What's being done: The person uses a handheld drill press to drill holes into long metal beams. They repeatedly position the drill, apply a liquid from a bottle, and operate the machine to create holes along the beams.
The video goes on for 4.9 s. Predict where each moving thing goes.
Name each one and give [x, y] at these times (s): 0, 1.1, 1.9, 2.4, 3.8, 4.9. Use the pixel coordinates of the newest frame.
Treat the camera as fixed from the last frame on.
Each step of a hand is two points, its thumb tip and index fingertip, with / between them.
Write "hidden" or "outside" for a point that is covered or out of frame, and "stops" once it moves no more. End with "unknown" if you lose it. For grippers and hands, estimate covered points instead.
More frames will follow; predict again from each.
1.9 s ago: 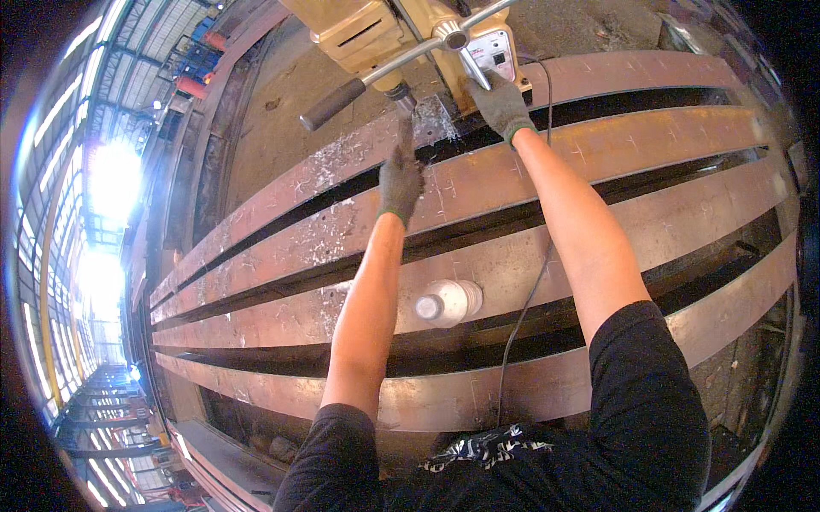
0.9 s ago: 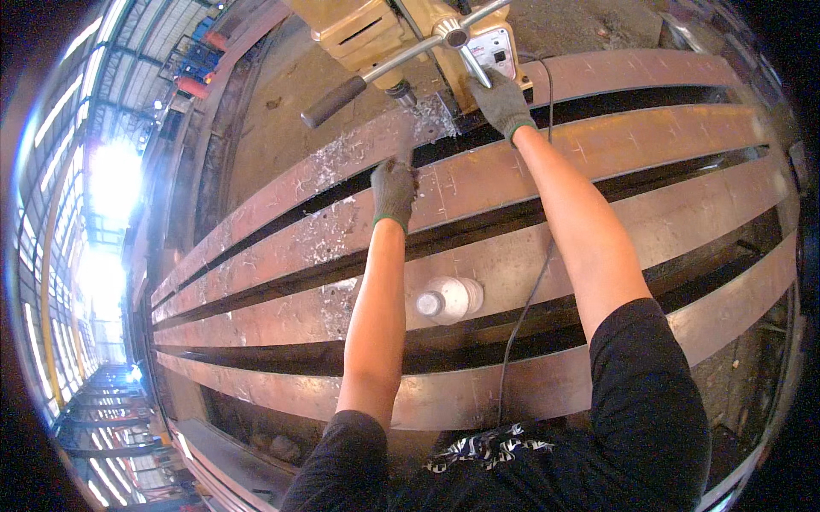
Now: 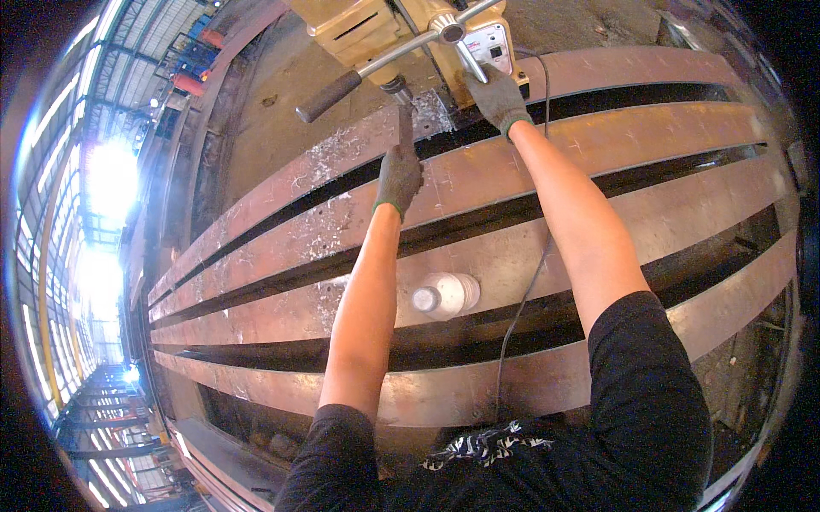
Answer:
yellow magnetic drill press: [446, 38] [447, 38] [442, 38] [451, 41] [412, 60] [447, 117]
flat metal strip: [406, 132] [403, 132] [439, 162] [383, 238] [382, 244] [382, 244]
left hand: [398, 142]/[396, 147] [407, 143]/[408, 153] [428, 196]/[419, 195] [393, 264]/[375, 268] outside outside
right hand: [468, 72]/[472, 69] [467, 72]/[472, 68] [463, 72]/[468, 67] [472, 85]/[483, 84] [462, 121]/[485, 116] [580, 150]/[592, 138]

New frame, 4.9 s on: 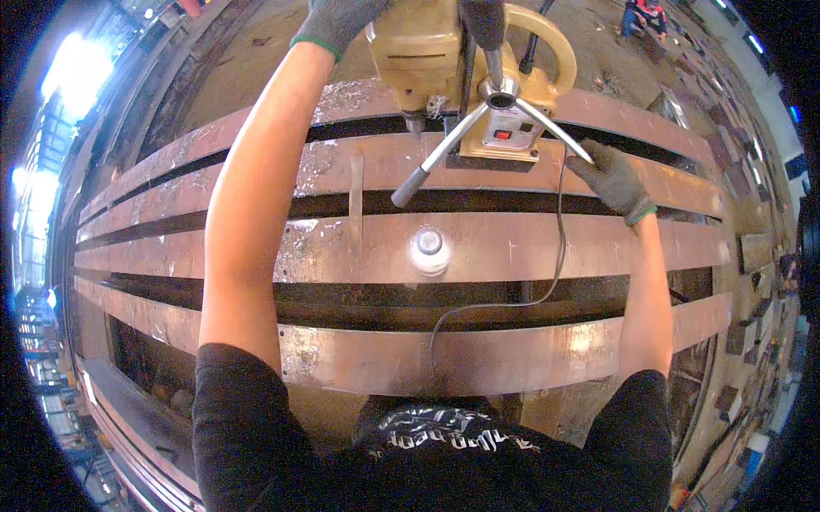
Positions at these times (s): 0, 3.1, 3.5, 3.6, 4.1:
yellow magnetic drill press: [484, 92] [479, 149] [483, 157] [479, 154] [484, 125]
right hand: [569, 159]/[577, 155] [550, 172]/[563, 168] [561, 171]/[582, 178] [565, 170]/[579, 167] [564, 174]/[565, 144]

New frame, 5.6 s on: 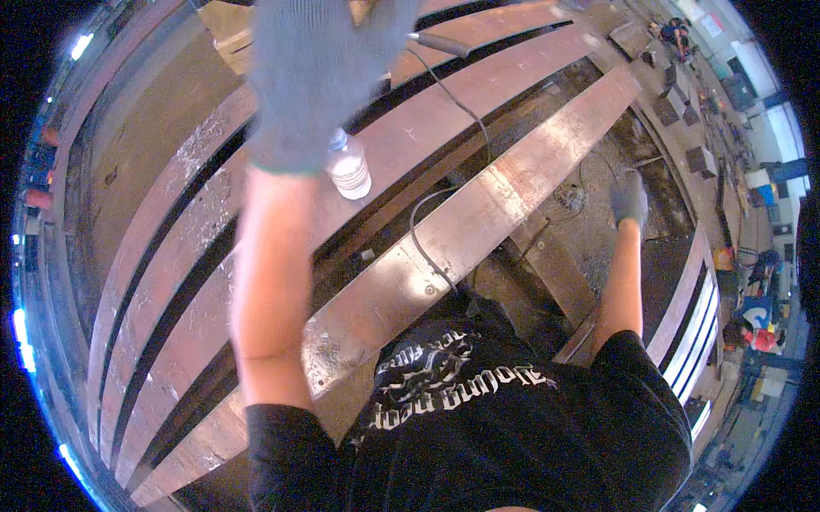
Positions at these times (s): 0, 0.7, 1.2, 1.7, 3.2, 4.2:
yellow magnetic drill press: [237, 32] [309, 57] [313, 59] [308, 54] [278, 41] [258, 49]
black power cable: [471, 175] [471, 175] [455, 180] [418, 40] [546, 195] [546, 195]
left hand: outside [236, 10]/[222, 15] [223, 40]/[196, 55] [232, 36]/[191, 61] [173, 47]/[162, 55] [140, 63]/[151, 56]
right hand: [617, 184]/[621, 179] [532, 223]/[535, 219] [447, 265]/[452, 252] [724, 72]/[735, 65] [519, 306]/[523, 314] [516, 300]/[520, 305]

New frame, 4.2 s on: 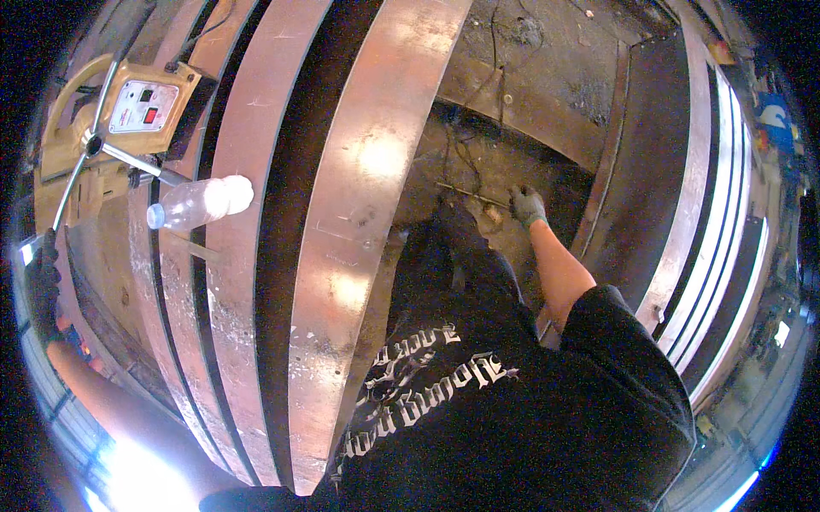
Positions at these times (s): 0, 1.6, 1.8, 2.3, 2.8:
yellow magnetic drill press: [113, 132] [112, 137] [97, 136] [95, 141] [121, 113]
right hand: [507, 186]/[514, 188] [213, 104]/[228, 99] [213, 100]/[235, 96] [171, 1]/outside [279, 205]/[234, 158]

